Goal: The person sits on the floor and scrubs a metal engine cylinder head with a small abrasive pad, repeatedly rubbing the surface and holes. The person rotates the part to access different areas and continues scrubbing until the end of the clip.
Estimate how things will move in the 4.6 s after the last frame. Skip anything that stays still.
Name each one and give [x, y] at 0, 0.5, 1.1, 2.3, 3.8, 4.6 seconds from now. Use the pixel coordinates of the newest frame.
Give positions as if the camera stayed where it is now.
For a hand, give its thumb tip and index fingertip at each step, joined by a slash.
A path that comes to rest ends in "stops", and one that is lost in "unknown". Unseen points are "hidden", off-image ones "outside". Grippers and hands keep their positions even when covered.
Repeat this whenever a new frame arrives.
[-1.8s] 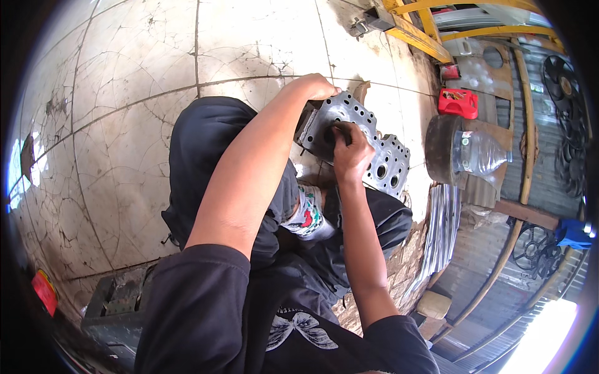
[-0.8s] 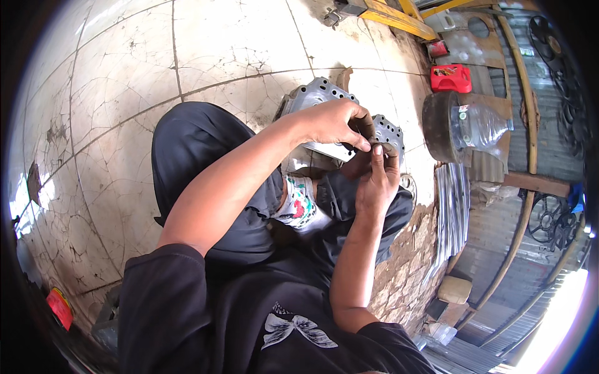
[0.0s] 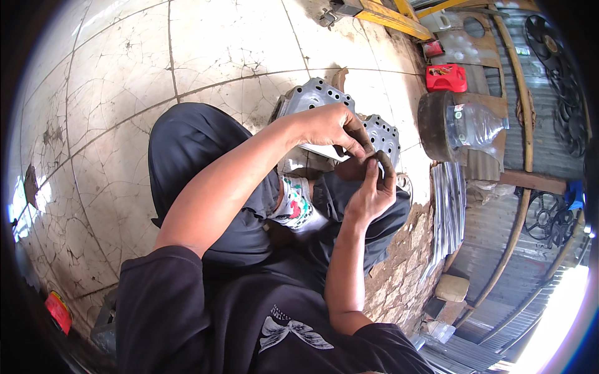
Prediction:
brown abrasive pad: [356, 165] [365, 158] [350, 154] [349, 154] [323, 84] [327, 89]
left hand: [361, 159]/[366, 151] [364, 154]/[368, 146] [357, 145]/[353, 138] [352, 145]/[350, 138] [306, 81]/[299, 89] [314, 84]/[297, 93]
right hand: [371, 161]/[378, 153] [355, 156]/[364, 148] [351, 151]/[352, 151] [351, 159]/[359, 152] [324, 88]/[324, 84] [323, 90]/[326, 84]

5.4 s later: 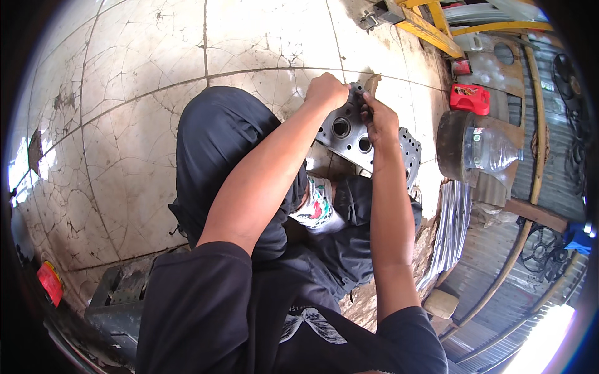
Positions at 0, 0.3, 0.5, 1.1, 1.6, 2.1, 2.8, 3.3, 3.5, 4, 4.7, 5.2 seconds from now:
brown abrasive pad: [367, 110] [374, 121] [375, 112] [363, 93] [365, 96] [380, 102] [376, 164] [376, 175] [393, 174] [360, 128] [363, 118] [343, 132]
left hand: [351, 84]/[331, 93] [349, 84]/[331, 92] [349, 84]/[330, 90] [348, 88]/[332, 90] [350, 86]/[331, 92] [349, 89]/[333, 91] [385, 146]/[386, 135] [381, 163]/[393, 156] [386, 122]/[384, 118] [332, 72]/[320, 84] [334, 75]/[325, 88] [333, 78]/[327, 87]
right hand: [367, 95]/[365, 97] [377, 110]/[375, 110] [367, 104]/[370, 101] [359, 94]/[363, 89] [362, 94]/[366, 92] [373, 95]/[378, 98] [368, 162]/[380, 154] [373, 177]/[374, 166] [392, 174]/[394, 167] [331, 150]/[366, 128] [326, 138]/[364, 119] [305, 162]/[346, 133]

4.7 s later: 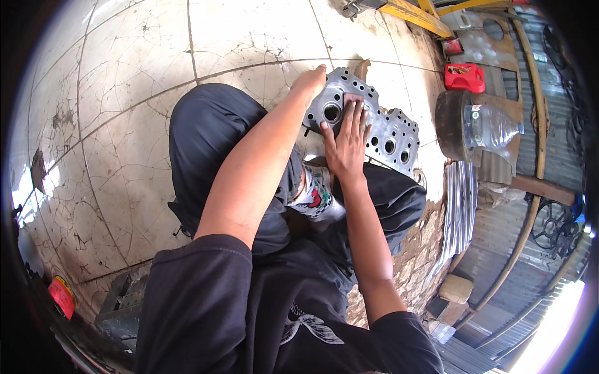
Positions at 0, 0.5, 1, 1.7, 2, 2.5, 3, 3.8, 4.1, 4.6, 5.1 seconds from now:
brown abrasive pad: [353, 103] [334, 119] [313, 97] [312, 99] [308, 109] [315, 89] [304, 104] [309, 96] [310, 106] [310, 94] [360, 100]
left hand: [320, 65]/[314, 80] [320, 68]/[316, 79] [323, 74]/[308, 74] [309, 61]/[300, 60] [308, 59]/[303, 58] [310, 57]/[305, 56] [306, 48]/[301, 48] [318, 51]/[313, 50] [323, 58]/[319, 57] [317, 59]/[313, 57] [360, 80]/[353, 69]
right hand: [318, 126]/[355, 105] [299, 153]/[337, 120] [288, 138]/[317, 99] [291, 139]/[317, 100] [290, 148]/[312, 106] [291, 127]/[316, 90] [286, 137]/[309, 99] [298, 135]/[303, 102] [300, 138]/[303, 104] [304, 137]/[303, 102] [363, 109]/[370, 95]

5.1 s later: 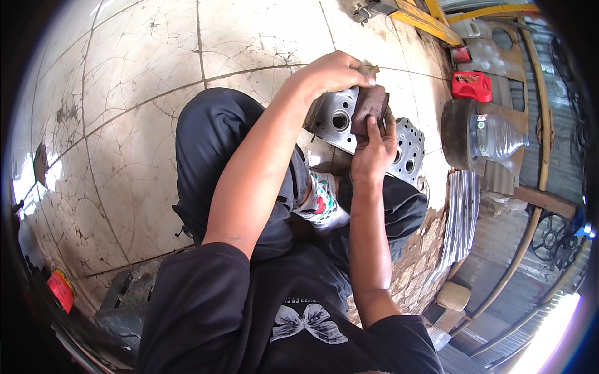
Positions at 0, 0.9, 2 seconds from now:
brown abrasive pad: [370, 108] [381, 134] [329, 108]
left hand: [370, 88]/[364, 76] [374, 129]/[380, 119] [316, 80]/[315, 86]
right hand: [372, 118]/[379, 104] [399, 130]/[386, 118] [321, 104]/[332, 107]

